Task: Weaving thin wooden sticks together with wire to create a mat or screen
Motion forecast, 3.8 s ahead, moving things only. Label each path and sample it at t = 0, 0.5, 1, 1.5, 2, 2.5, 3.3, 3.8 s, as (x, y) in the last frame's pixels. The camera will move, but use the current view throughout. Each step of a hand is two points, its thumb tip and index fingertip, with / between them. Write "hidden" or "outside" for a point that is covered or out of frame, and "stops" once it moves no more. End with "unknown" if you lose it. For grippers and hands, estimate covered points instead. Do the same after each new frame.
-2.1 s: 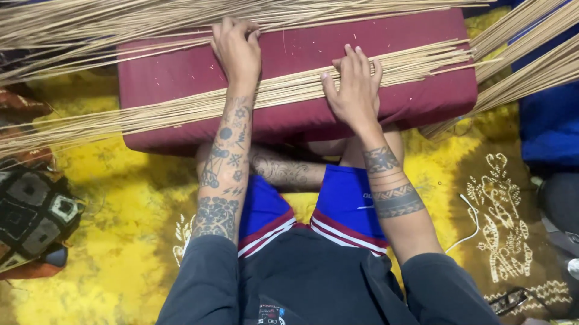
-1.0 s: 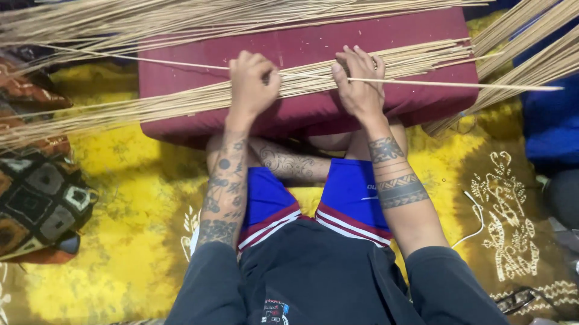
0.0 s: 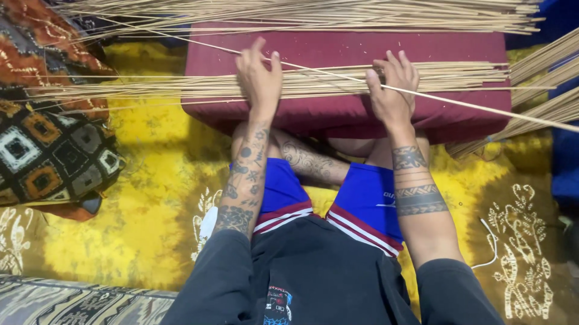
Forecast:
thin wooden stick: (330, 75) (343, 78) (337, 80) (361, 91) (366, 90) (371, 87) (370, 76) (373, 71)
left hand: (274, 51)/(261, 38) (264, 50)/(236, 34) (236, 42)/(246, 33) (271, 43)/(279, 34) (268, 44)/(275, 38) (276, 48)/(284, 46) (275, 47)/(278, 39) (263, 45)/(267, 41)
right hand: (372, 71)/(374, 64) (342, 73)/(338, 74) (339, 81)/(333, 78) (340, 78)/(335, 76) (345, 76)/(338, 76) (352, 72)/(344, 73) (347, 64)/(342, 68) (375, 58)/(365, 57)

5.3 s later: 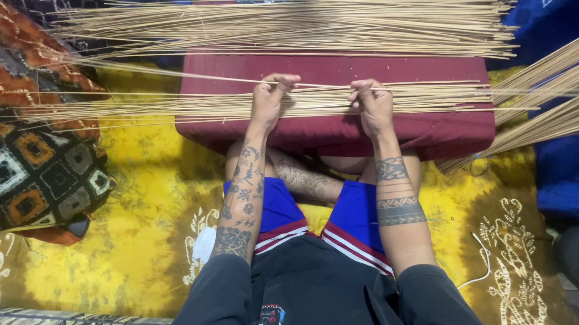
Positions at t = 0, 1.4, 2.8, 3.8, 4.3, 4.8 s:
thin wooden stick: (330, 87) (320, 83) (313, 85) (279, 80) (263, 92) hidden
left hand: (289, 76)/(293, 77) (281, 71)/(286, 77) (294, 78)/(295, 79) (241, 73)/(251, 67) (250, 102)/(217, 94) (308, 99)/(295, 86)
right hand: (362, 81)/(355, 81) (384, 79)/(382, 81) (388, 78)/(373, 87) (346, 87)/(344, 76) (347, 87)/(342, 80) (342, 94)/(340, 91)

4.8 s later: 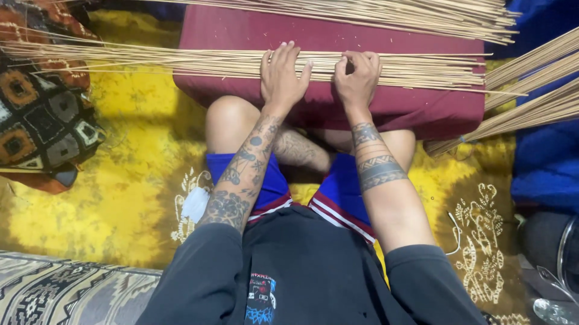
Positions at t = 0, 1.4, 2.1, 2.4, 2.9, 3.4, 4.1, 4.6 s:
right hand: (344, 60)/(343, 56) (343, 62)/(340, 60) (360, 89)/(373, 68) (359, 86)/(372, 65) (356, 67)/(358, 67) (376, 69)/(379, 67) (391, 66)/(395, 80) (389, 70)/(395, 84)

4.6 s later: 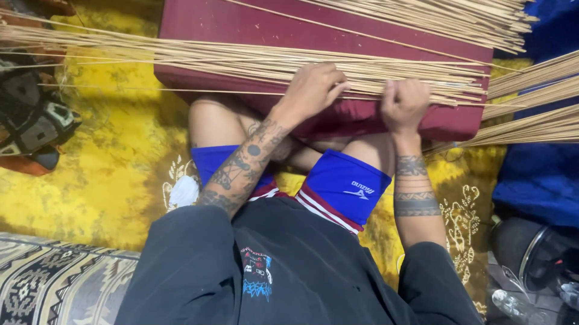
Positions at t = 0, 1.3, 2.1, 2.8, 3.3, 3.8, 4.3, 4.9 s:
left hand: (347, 87)/(343, 85) (308, 74)/(296, 77) (289, 59)/(279, 60) (326, 74)/(312, 75) (360, 100)/(358, 89) (297, 73)/(288, 65) (315, 80)/(312, 77) (341, 86)/(335, 85)
right hand: (389, 81)/(394, 95) (368, 70)/(380, 94) (381, 71)/(383, 93) (380, 70)/(384, 94) (383, 68)/(385, 88) (381, 69)/(383, 90) (382, 71)/(385, 90) (387, 71)/(387, 92)

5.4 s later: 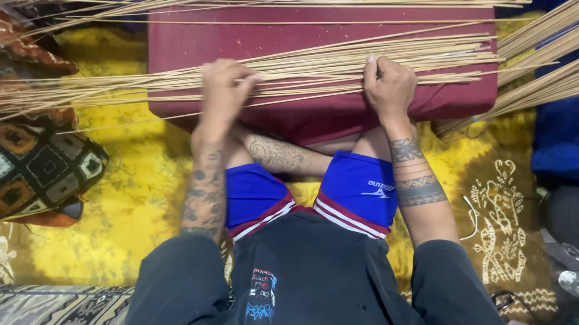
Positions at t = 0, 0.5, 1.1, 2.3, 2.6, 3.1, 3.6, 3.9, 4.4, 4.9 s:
thin wooden stick: (299, 23) (299, 23) (299, 23) (299, 23) (299, 23) (299, 23) (299, 23) (299, 23) (280, 26) (279, 33)
thin wooden stick: hidden hidden (329, 106) (300, 96) (252, 103) (260, 99) hidden hidden hidden hidden
left hand: (262, 77)/(256, 78) (260, 88)/(258, 83) (303, 123)/(306, 122) (268, 110)/(266, 111) (316, 89)/(314, 88) (253, 102)/(251, 101) (214, 83)/(214, 85) (220, 61)/(212, 52) (269, 25)/(277, 31) (270, 33)/(274, 36)
right hand: (373, 58)/(379, 80) (370, 60)/(378, 78) (351, 75)/(364, 87) (346, 58)/(359, 74) (355, 51)/(362, 71) (348, 52)/(357, 69) (349, 53)/(359, 71) (352, 53)/(359, 59) (359, 46)/(363, 33) (352, 47)/(363, 22)

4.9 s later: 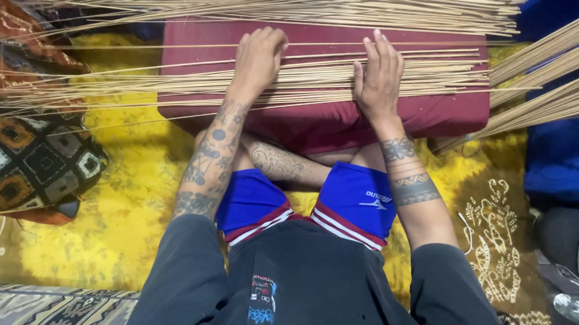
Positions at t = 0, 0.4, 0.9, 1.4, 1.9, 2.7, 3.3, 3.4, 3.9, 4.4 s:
thin wooden stick: (289, 44) (282, 56) (267, 57) stops
thin wooden stick: hidden hidden (273, 88) (295, 107) (282, 125) (288, 128) (317, 108) (334, 104) (331, 100) (350, 94)
left hand: (280, 45)/(283, 48) (260, 84)/(254, 84) (257, 92)/(251, 102) (227, 135)/(227, 138) (308, 111)/(312, 111) (312, 116)/(313, 117) (287, 123)/(286, 130) (308, 125)/(310, 126) (213, 158)/(216, 161) (295, 129)/(298, 129)
right hand: (356, 62)/(367, 39) (350, 65)/(355, 65) (354, 71)/(352, 68) (336, 86)/(350, 89) (335, 86)/(352, 93) (336, 82)/(354, 95) (340, 78)/(355, 92) stops

